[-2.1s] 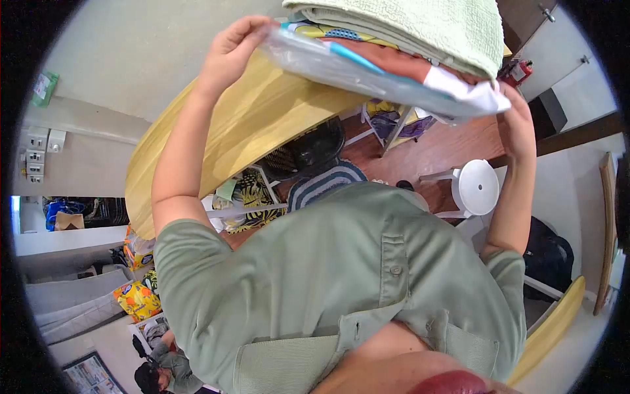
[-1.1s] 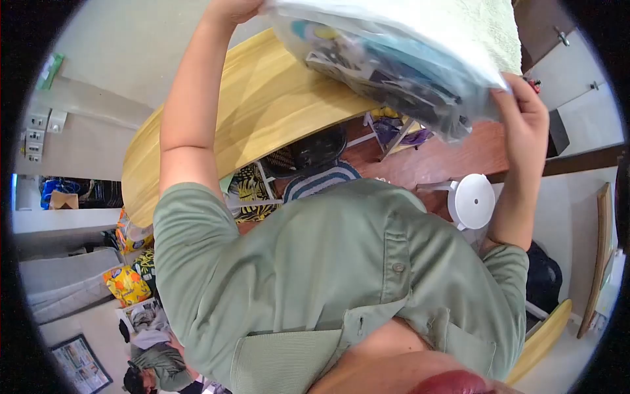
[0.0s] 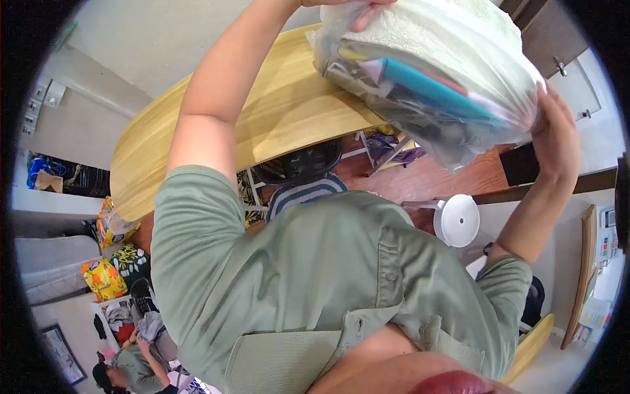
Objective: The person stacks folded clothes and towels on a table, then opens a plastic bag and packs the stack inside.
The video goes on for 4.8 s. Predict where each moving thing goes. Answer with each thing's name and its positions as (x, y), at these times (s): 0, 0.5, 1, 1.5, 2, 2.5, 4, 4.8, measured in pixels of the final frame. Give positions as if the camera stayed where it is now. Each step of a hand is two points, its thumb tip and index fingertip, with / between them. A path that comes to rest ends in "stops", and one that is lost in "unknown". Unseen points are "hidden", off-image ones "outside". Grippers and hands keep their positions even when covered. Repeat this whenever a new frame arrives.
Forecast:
clear plastic bag: (425, 79) (423, 74) (422, 70) (421, 68) (417, 65) (238, 16) (259, 25) (238, 15)
stack of folded clothes and towels: (423, 67) (423, 67) (423, 67) (436, 50) (428, 48) (332, 55) (329, 60) (263, 57)

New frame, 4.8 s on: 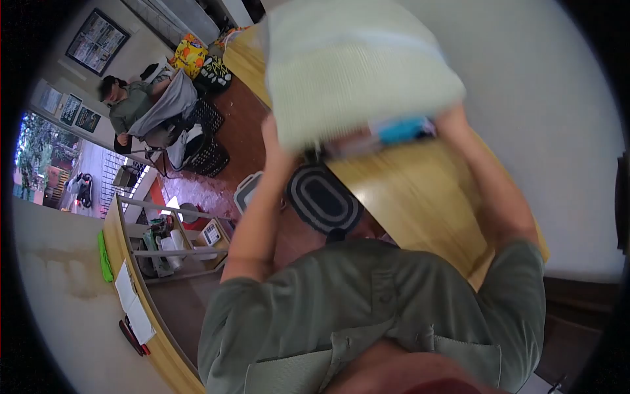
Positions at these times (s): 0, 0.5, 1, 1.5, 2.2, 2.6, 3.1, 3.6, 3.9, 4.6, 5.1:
clear plastic bag: (354, 34) (340, 76) (353, 187) (342, 177) (321, 88) (293, 73) (276, 80) (297, 70) (293, 72) (289, 83) (288, 80)
stack of folded clothes and towels: (356, 79) (340, 70) (341, 117) (326, 101) (317, 44) (320, 48) (317, 56) (310, 57) (301, 57) (304, 65) (303, 63)
left hand: (302, 124)/(301, 118) (259, 156)/(256, 152) (187, 307)/(183, 297) (357, 220)/(382, 197) (345, 140)/(346, 124) (323, 113)/(328, 112) (292, 171)/(277, 117) (287, 123)/(292, 116) (278, 115)/(285, 102) (262, 129)/(267, 118) (253, 116)/(255, 107)
right hand: (423, 103)/(428, 81) (452, 101)/(451, 96) (552, 202)/(556, 203) (495, 365)/(498, 365) (358, 327)/(357, 328) (339, 190)/(328, 159) (320, 126)/(311, 115) (338, 127)/(330, 111) (331, 113)/(326, 108) (337, 121)/(329, 114) (324, 83)/(334, 91)

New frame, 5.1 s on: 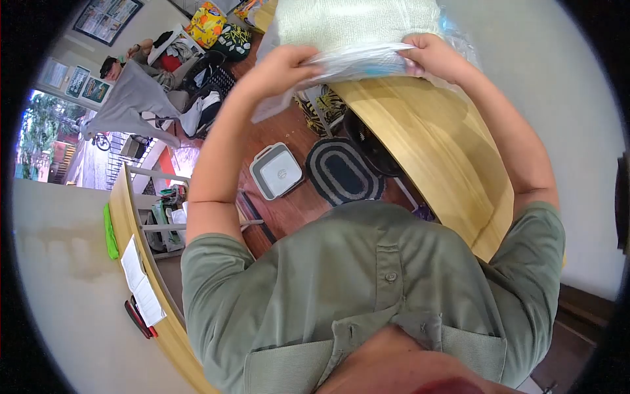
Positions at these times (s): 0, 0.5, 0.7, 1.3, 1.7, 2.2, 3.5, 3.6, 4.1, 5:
clear plastic bag: (359, 39) (350, 36) (351, 28) (347, 36) (350, 48) (358, 44) (369, 37) (382, 47) (362, 41) (378, 41)
stack of folded clothes and towels: (356, 30) (353, 26) (354, 16) (346, 26) (349, 37) (356, 35) (367, 26) (375, 39) (364, 33) (381, 33)
left hand: (313, 72)/(315, 63) (377, 104)/(371, 73) (349, 67)/(331, 39) (326, 56)/(323, 58) (326, 76)/(321, 78) (338, 68)/(333, 72) (337, 57)/(333, 59) (336, 54)/(332, 55) (343, 49)/(334, 45) (340, 48)/(331, 47)
right hand: (398, 51)/(408, 60) (397, 49)/(405, 58) (397, 46)/(404, 55) (395, 55)/(401, 63) (490, 65)/(491, 67) (402, 84)/(399, 70) (482, 77)/(483, 77) (524, 113)/(526, 105) (435, 270)/(434, 271) (470, 271)/(467, 270)

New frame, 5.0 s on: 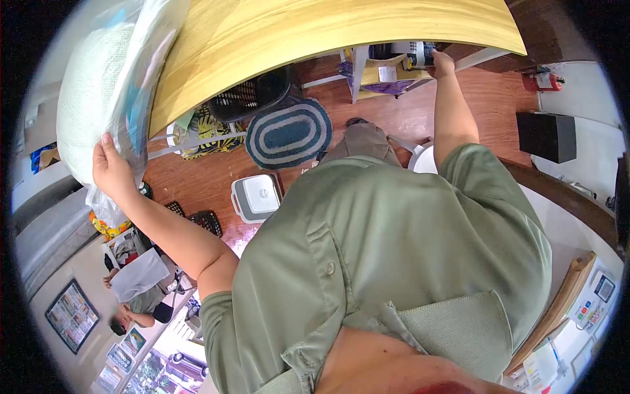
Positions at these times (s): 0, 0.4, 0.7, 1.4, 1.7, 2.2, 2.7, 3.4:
clear plastic bag: (110, 94) (110, 94) (96, 131) (84, 155) (91, 146) (82, 148) (92, 139) (108, 109)
stack of folded clothes and towels: (103, 91) (105, 92) (91, 132) (78, 157) (84, 151) (76, 151) (87, 139) (101, 110)
left hand: (105, 134)/(109, 137) (105, 135)/(111, 138) (106, 139)/(108, 134) (101, 137)/(108, 139) (104, 133)/(108, 134) (104, 134)/(112, 138) (117, 182)/(114, 185) (117, 171)/(119, 157)
right hand: (429, 49)/(427, 52) (435, 70)/(434, 72) (425, 91)/(426, 95) (103, 138)/(92, 136) (89, 120)/(82, 113) (88, 148)/(66, 161) (110, 128)/(76, 139) (304, 121)/(304, 116)

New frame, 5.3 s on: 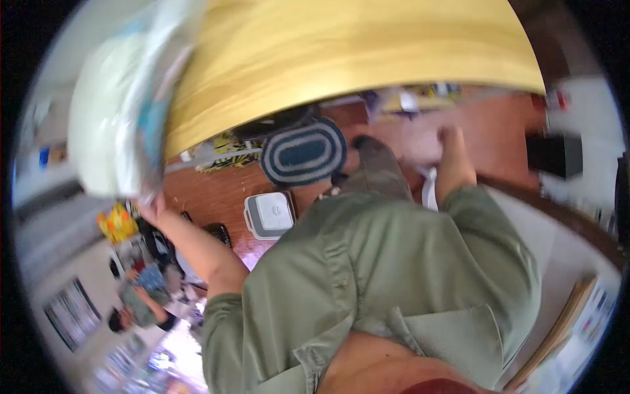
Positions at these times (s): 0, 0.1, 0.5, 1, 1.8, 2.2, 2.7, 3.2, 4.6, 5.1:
clear plastic bag: (128, 103) (125, 112) (126, 121) (111, 158) (106, 150) (113, 152) (115, 140) (113, 137) (112, 137) (109, 152)
stack of folded clothes and towels: (120, 106) (118, 114) (120, 118) (107, 159) (99, 152) (104, 154) (109, 137) (109, 131) (107, 135) (103, 150)
left hand: (130, 189)/(132, 176) (135, 187)/(136, 175) (129, 190)/(134, 165) (130, 191)/(134, 169) (106, 93)/(93, 92) (127, 97)/(113, 92) (170, 38)/(161, 38) (167, 35)/(159, 25) (166, 40)/(158, 42) (165, 35)/(157, 35)
right hand: (440, 112)/(439, 112) (416, 124)/(418, 123) (161, 202)/(148, 193) (110, 182)/(95, 188) (153, 61)/(141, 57) (151, 63)/(164, 53) (377, 146)/(376, 143) (456, 78)/(461, 81) (410, 130)/(412, 133) (110, 133)/(99, 126)

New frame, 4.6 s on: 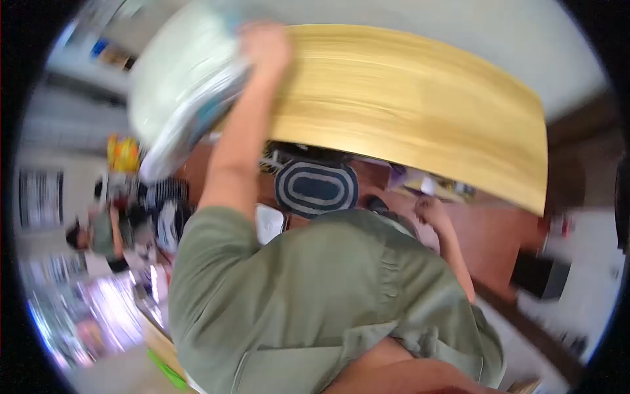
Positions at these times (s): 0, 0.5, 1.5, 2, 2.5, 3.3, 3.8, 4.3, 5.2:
clear plastic bag: (185, 84) (179, 95) (169, 81) (206, 81) (248, 110) (364, 89) (440, 83) (451, 92) (452, 90)
stack of folded clothes and towels: (182, 79) (175, 89) (167, 78) (201, 75) (247, 105) (362, 84) (442, 79) (449, 87) (450, 85)
left hand: (273, 36)/(265, 33) (276, 33)/(269, 27) (142, 62)/(145, 57) (151, 47)/(161, 49) (150, 93)/(164, 96) (221, 66)/(239, 66) (511, 101)/(514, 79) (537, 170)/(542, 160) (533, 160)/(534, 151)
right hand: (419, 210)/(419, 213) (208, 86)/(205, 74) (243, 65)/(254, 57) (253, 179)/(254, 179) (347, 156)/(316, 160) (543, 104)/(502, 88) (541, 160)/(549, 149) (548, 160)/(551, 152) (545, 152)/(550, 151)

